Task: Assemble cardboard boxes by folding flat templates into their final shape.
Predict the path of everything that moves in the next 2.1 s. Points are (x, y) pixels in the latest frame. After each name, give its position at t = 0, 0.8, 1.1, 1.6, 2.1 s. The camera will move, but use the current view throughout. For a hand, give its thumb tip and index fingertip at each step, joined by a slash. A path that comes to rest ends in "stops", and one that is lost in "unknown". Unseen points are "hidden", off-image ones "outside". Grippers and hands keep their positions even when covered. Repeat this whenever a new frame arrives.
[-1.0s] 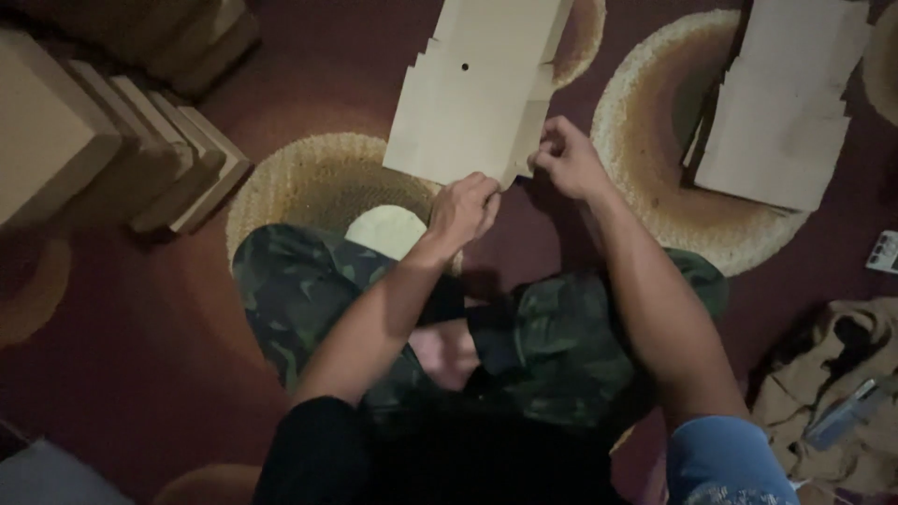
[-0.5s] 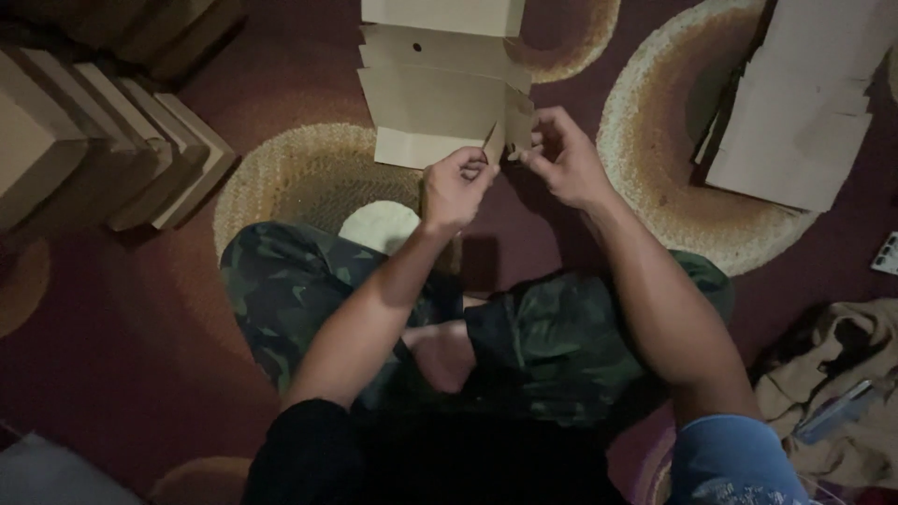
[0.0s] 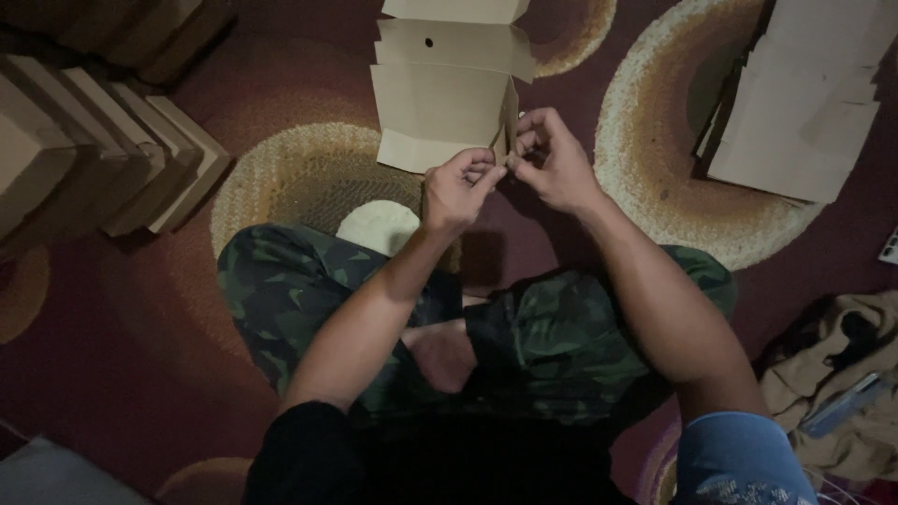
brown cardboard box template: (449, 73) (451, 77) (435, 86) (448, 86) (433, 105)
right hand: (509, 160)/(520, 127) (510, 160)/(521, 127) (511, 168)/(510, 129) (503, 170)/(515, 157) (511, 172)/(523, 151)

